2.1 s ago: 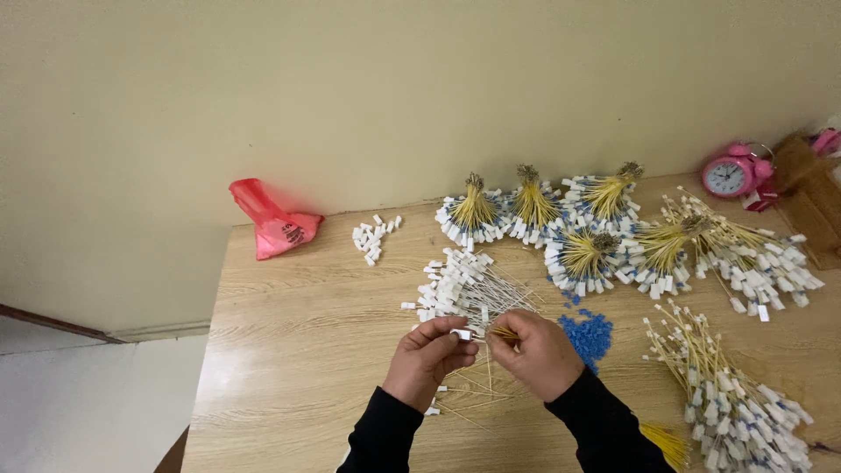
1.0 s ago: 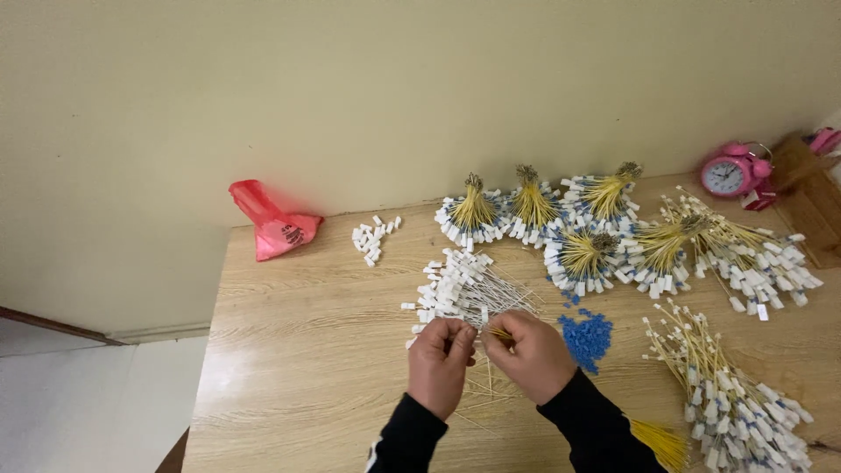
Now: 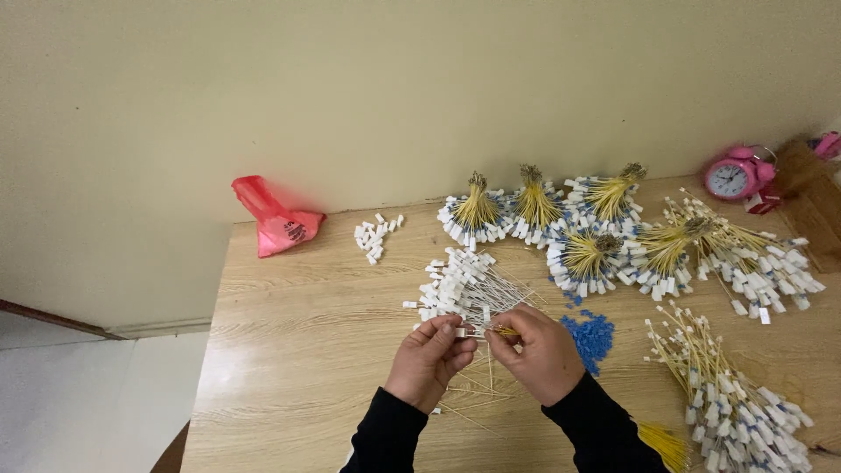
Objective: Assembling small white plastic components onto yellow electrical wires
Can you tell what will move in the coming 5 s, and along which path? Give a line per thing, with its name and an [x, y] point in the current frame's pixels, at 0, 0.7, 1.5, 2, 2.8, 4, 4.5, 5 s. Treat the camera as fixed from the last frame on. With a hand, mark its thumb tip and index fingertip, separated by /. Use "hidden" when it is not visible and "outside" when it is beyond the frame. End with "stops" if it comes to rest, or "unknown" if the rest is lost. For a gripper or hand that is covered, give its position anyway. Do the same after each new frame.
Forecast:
small bunch of yellow wires: [506, 334] [504, 334] [512, 330] [505, 336] [487, 349] [518, 341] [507, 310] [485, 335]
white connector with wire: [461, 332] [464, 332] [466, 332] [470, 335] [465, 352] hidden hidden hidden
white connector with wire: hidden hidden hidden hidden hidden [435, 274] [427, 281] [463, 327]
left hand: [452, 327]/[457, 321] [454, 328]/[458, 323] [456, 326]/[461, 323] [459, 327]/[465, 323] [458, 346]/[460, 344] [423, 280]/[434, 270] [422, 285]/[428, 279] [465, 333]/[465, 338]
right hand: [491, 333]/[495, 329] [490, 334]/[493, 336] [499, 335]/[503, 343] [492, 341]/[494, 343] [475, 352]/[486, 358] [517, 344]/[513, 351] [505, 312]/[496, 312] [474, 338]/[476, 348]

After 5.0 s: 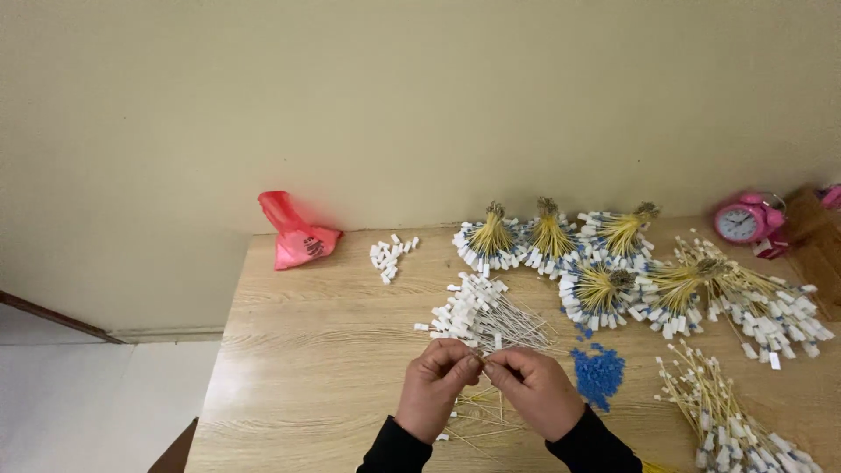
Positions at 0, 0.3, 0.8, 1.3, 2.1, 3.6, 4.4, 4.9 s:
small bunch of yellow wires: [497, 364] [493, 364] [502, 371] [502, 373] [501, 372] [500, 368] [498, 387] [526, 369]
white connector with wire: [476, 355] [469, 360] [465, 369] [467, 370] [467, 368] [473, 367] [449, 398] hidden
left hand: [477, 361]/[477, 366] [467, 361]/[469, 364] [458, 371]/[463, 363] [459, 374]/[463, 359] [458, 368]/[461, 355] [463, 366]/[465, 356] [446, 407]/[448, 400] [467, 354]/[468, 338]
right hand: [486, 367]/[487, 377] [487, 364]/[483, 378] [482, 373]/[484, 379] [495, 379]/[490, 365] [491, 376]/[489, 376] [491, 370]/[495, 378] [498, 387]/[489, 388] [522, 371]/[516, 379]

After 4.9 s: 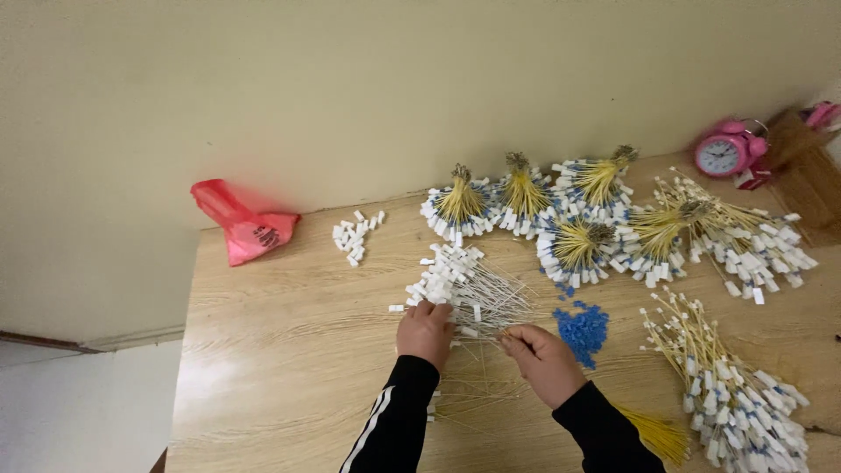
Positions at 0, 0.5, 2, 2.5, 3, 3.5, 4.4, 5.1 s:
small bunch of yellow wires: [509, 336] [497, 320] [488, 347] [483, 351] [485, 345] [474, 342] hidden hidden
white connector with wire: [436, 305] [439, 310] [446, 343] [448, 348] [452, 345] [451, 345] hidden hidden
white connector with wire: hidden hidden hidden hidden hidden hidden [444, 315] [439, 341]
left hand: [449, 325]/[449, 308] [440, 314]/[442, 309] [439, 349]/[433, 335] [441, 352]/[440, 338] [446, 349]/[446, 334] [446, 348]/[444, 333] [454, 329]/[450, 323] [428, 342]/[434, 328]
right hand: [504, 339]/[500, 348] [492, 326]/[487, 323] [473, 351]/[471, 344] [469, 354]/[471, 355] [473, 347]/[475, 353] [464, 339]/[469, 349] [505, 326]/[503, 319] [467, 341]/[462, 335]

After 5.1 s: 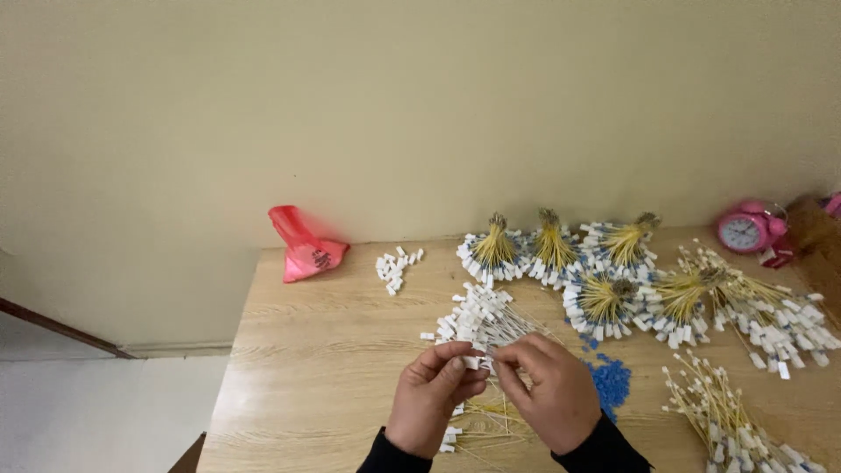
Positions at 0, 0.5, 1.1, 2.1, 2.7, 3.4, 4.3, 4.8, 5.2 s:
small bunch of yellow wires: hidden hidden hidden hidden hidden hidden hidden [629, 468] [660, 443]
white connector with wire: [472, 363] [475, 368] [485, 375] [473, 394] hidden hidden hidden hidden hidden
white connector with wire: hidden hidden hidden hidden hidden [502, 354] [465, 345] [444, 371] [443, 373]
left hand: [462, 363]/[468, 351] [463, 367]/[466, 351] [472, 372]/[472, 361] [470, 400]/[469, 395] [470, 418]/[464, 408] [506, 354]/[497, 332] [463, 351]/[465, 342] [438, 373]/[440, 362] [436, 377]/[438, 367]
right hand: [499, 363]/[495, 358] [502, 378]/[503, 378] [502, 378]/[499, 381] [487, 404]/[494, 410] [503, 366]/[515, 390] [505, 360]/[514, 361] outside/[625, 467] outside [656, 442]/[657, 440]

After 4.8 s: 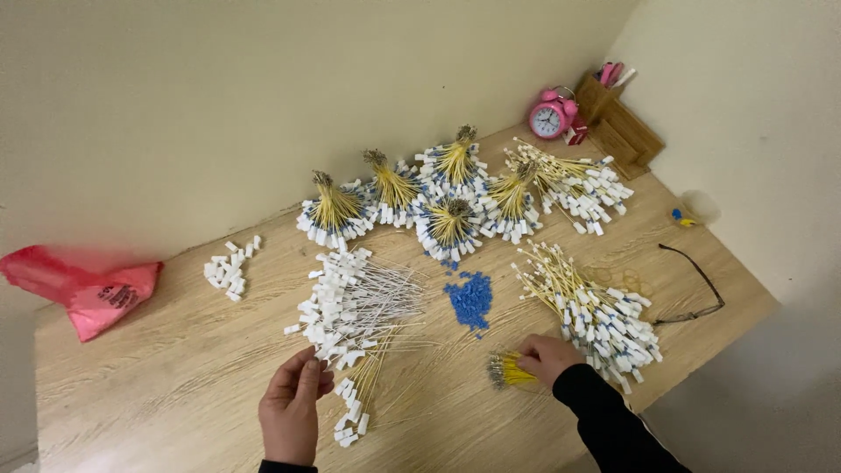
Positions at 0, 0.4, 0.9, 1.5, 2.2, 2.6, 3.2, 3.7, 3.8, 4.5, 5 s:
small bunch of yellow wires: [518, 357] [533, 328] [407, 315] [376, 330] [376, 328] [381, 328] [383, 326] [391, 320] [391, 323] [381, 332] [380, 334]
white connector with wire: [319, 360] [320, 362] [352, 335] [346, 339] [346, 338] [348, 340] [349, 337] [347, 337] [349, 338] [350, 342] [351, 345]
left hand: [313, 366]/[313, 352] [311, 372]/[312, 359] [346, 345]/[349, 333] [342, 343]/[345, 340] [342, 339]/[347, 346] [343, 340]/[347, 346] [346, 342]/[350, 334] [342, 343]/[341, 335] stops
right hand: [519, 362]/[527, 359] [529, 329]/[530, 326] [406, 323]/[401, 323] [368, 334]/[374, 345] [369, 333]/[369, 334] [365, 341]/[365, 332] [365, 335]/[366, 327] [376, 331]/[374, 324] [373, 334]/[373, 328] [367, 342]/[366, 339] [368, 343]/[373, 341]

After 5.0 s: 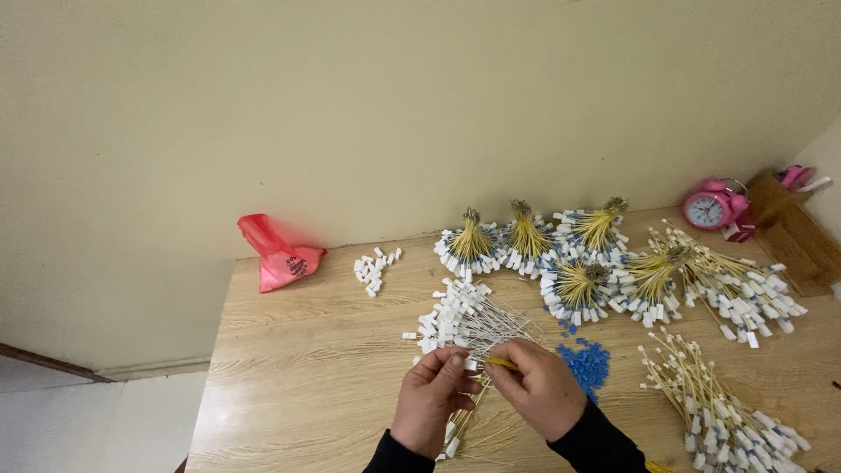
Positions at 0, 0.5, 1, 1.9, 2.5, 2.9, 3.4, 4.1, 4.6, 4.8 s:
small bunch of yellow wires: [502, 363] [484, 365] [514, 352] [511, 365] [498, 366] [494, 362] [504, 364] stops
white connector with wire: [470, 364] [462, 370] [445, 408] hidden hidden hidden hidden hidden hidden hidden
white connector with wire: hidden hidden hidden [452, 375] [466, 365] [469, 361] [472, 361] [467, 362] stops
left hand: [459, 360]/[465, 354] [454, 370]/[454, 367] [457, 412]/[451, 398] [463, 397]/[464, 383] [462, 369]/[466, 362] [466, 367]/[467, 370] [470, 364]/[470, 368] [458, 358]/[462, 354] [449, 356]/[459, 349] [450, 360]/[455, 350]
right hand: [489, 367]/[493, 367] [475, 367]/[485, 377] [510, 353]/[502, 368] [504, 372]/[503, 365] [494, 368]/[491, 379] stops

